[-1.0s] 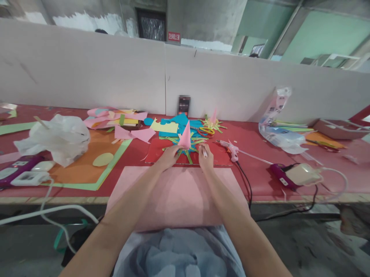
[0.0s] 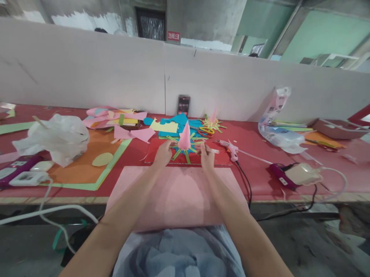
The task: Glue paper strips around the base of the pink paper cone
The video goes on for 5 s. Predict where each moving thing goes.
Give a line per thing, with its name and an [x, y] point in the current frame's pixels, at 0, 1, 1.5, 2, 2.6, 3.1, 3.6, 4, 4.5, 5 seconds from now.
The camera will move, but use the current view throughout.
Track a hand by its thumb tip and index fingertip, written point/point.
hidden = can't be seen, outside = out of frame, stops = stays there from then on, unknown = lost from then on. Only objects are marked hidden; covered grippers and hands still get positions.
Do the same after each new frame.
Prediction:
left hand: [168, 150]/[177, 143] [165, 152]/[170, 143] [165, 152]/[170, 143] [165, 152]/[171, 144] [165, 152]/[170, 144] [165, 152]/[170, 144] [165, 152]/[170, 144] [164, 151]/[170, 143] [175, 153]/[185, 147] [174, 155]/[186, 154]
right hand: [202, 143]/[196, 147] [194, 146]/[197, 151] [194, 146]/[197, 151] [194, 146]/[197, 151] [193, 147]/[197, 152] [194, 147]/[198, 152] [194, 147]/[198, 153] [195, 147]/[197, 153] [199, 143]/[196, 150] [192, 147]/[196, 153]

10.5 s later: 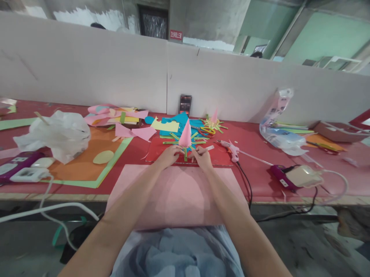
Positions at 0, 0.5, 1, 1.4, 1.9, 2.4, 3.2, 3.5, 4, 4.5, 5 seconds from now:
right hand: [191, 148]/[196, 154] [189, 150]/[194, 156] [191, 149]/[196, 155] [198, 146]/[200, 153] [199, 145]/[199, 153] [194, 147]/[197, 155] [191, 150]/[195, 156] [190, 151]/[195, 157] stops

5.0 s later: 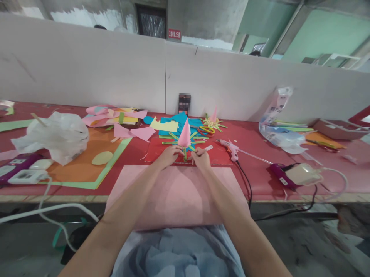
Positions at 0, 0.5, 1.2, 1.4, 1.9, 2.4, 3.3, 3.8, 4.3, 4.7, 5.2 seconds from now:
pale pink marker pen: [206, 149] [205, 149] [205, 150] [206, 149] [205, 149] [206, 149] [206, 149] [206, 149] [212, 152] [201, 155] [200, 157]
right hand: [192, 152]/[195, 157] [191, 152]/[195, 156] [190, 151]/[194, 156] [191, 151]/[194, 156] [190, 151]/[194, 156] [190, 151]/[194, 156] [191, 151]/[194, 156] [191, 151]/[195, 156] [198, 145]/[198, 150] [198, 151]/[198, 147] [195, 152]/[196, 150]

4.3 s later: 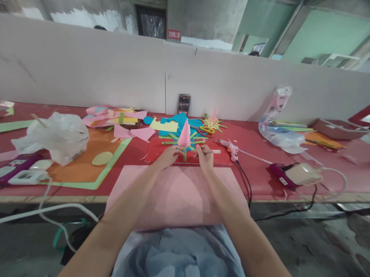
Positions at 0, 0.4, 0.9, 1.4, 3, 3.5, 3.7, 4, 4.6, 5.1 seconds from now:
pale pink marker pen: [212, 152] [200, 155] [199, 157] hidden hidden [207, 150] [208, 148] [207, 146] stops
left hand: [176, 154]/[185, 156] [176, 153]/[185, 151] [176, 154]/[185, 151] [179, 153]/[185, 151] [177, 153]/[182, 150] [177, 153]/[182, 150] [176, 151]/[180, 148] [175, 149]/[174, 145] stops
right hand: [198, 145]/[198, 150] [197, 151]/[198, 147] [195, 152]/[196, 150] unknown

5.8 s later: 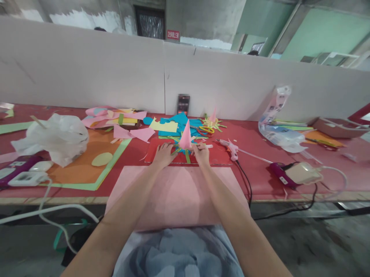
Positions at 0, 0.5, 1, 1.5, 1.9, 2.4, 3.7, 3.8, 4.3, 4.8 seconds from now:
pale pink marker pen: [205, 146] [206, 145] [206, 145] [206, 145] [220, 148] [209, 145] stops
right hand: [193, 144]/[194, 149] [194, 144]/[194, 150] [193, 145]/[193, 150] [195, 145]/[195, 150] [213, 139]/[207, 144] [194, 142]/[196, 149] [193, 146]/[196, 152] stops

